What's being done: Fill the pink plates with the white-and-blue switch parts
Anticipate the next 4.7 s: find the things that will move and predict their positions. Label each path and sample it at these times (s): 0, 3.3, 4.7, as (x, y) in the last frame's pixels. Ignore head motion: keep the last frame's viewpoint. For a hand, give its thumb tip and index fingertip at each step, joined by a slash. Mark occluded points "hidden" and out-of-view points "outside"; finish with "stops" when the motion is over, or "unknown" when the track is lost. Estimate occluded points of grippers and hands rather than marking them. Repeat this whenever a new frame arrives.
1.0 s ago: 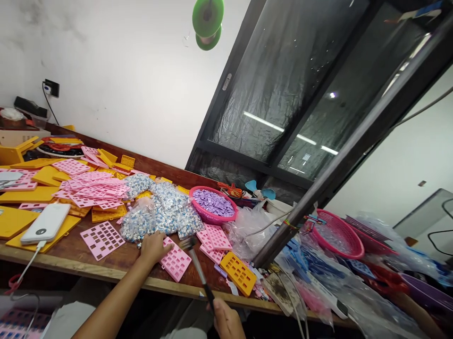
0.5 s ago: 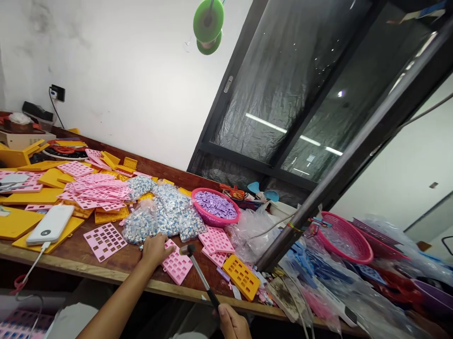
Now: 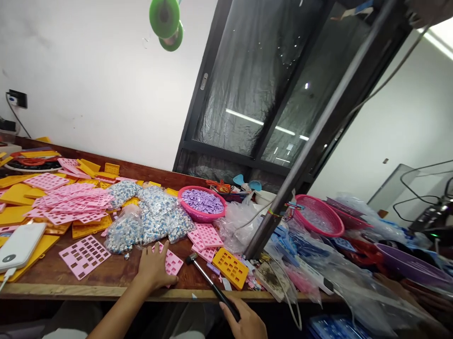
assembled pink plate: (168, 261) (193, 241) (193, 241)
pink plate with square holes: (84, 256) (83, 250) (156, 258)
pink base plate with pegs: hidden (178, 315) (153, 271)
left hand: (175, 281)/(167, 243) (78, 271)/(88, 267) (146, 259)/(147, 244)
right hand: (226, 302)/(226, 300) (197, 296)/(188, 292) (161, 279)/(158, 243)

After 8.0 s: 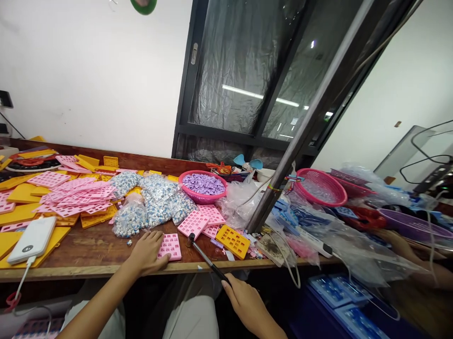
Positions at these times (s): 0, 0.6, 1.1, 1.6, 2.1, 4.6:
small hammer with black grip: (207, 260) (200, 237) (207, 249) (205, 267) (188, 268) (193, 253)
left hand: (170, 255)/(168, 238) (168, 257)/(162, 235) (168, 257)/(162, 235) (160, 247)/(161, 234) (158, 242)/(156, 234) (164, 229)/(159, 227)
right hand: (225, 282)/(222, 283) (212, 258)/(210, 259) (220, 273)/(216, 269) (226, 295)/(221, 288) (210, 289)/(204, 281) (205, 273)/(201, 265)

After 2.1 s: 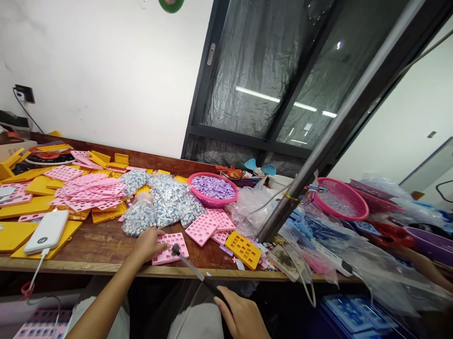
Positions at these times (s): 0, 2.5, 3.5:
small hammer with black grip: (197, 273) (201, 258) (192, 265)
left hand: (167, 243)/(164, 234) (172, 230)/(167, 227) (171, 233)/(167, 230)
right hand: (220, 298)/(214, 289) (216, 281)/(211, 271) (206, 283)/(202, 275)

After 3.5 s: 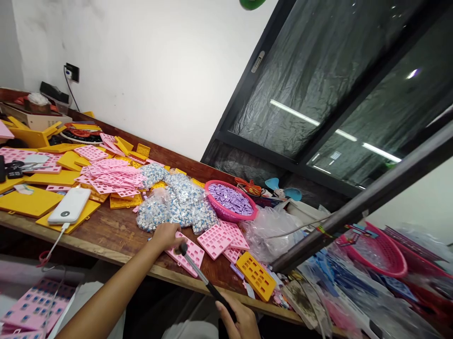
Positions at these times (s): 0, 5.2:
small hammer with black grip: (203, 277) (241, 279)
pink plate with square holes: (186, 253) (235, 232)
left hand: (182, 236)/(177, 231) (87, 197)/(78, 196)
right hand: (216, 302)/(211, 290) (169, 270)/(159, 259)

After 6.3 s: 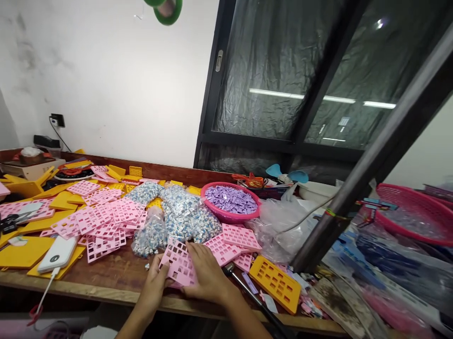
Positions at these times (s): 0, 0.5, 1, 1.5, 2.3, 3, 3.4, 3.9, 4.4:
small hammer with black grip: (249, 293) (249, 293) (249, 293) (249, 293) (249, 293) (249, 293) (249, 293) (255, 298) (241, 301)
pink plate with square holes: (180, 262) (181, 268) (182, 268) (182, 272) (181, 276) (180, 276) (178, 278) (181, 273) (185, 278)
left hand: (169, 260)/(169, 257) (170, 285)/(174, 246) (173, 285)/(175, 247) (174, 290)/(176, 249) (171, 299)/(175, 256) (176, 302)/(175, 258) (177, 294)/(175, 259) (176, 283)/(176, 258) (182, 286)/(180, 262)
right hand: (186, 291)/(186, 243) (191, 298)/(180, 252) (187, 294)/(181, 252) (189, 301)/(180, 254) (188, 303)/(180, 257) (181, 304)/(179, 258) (178, 303)/(177, 259) (260, 322)/(265, 306) outside/(258, 321)

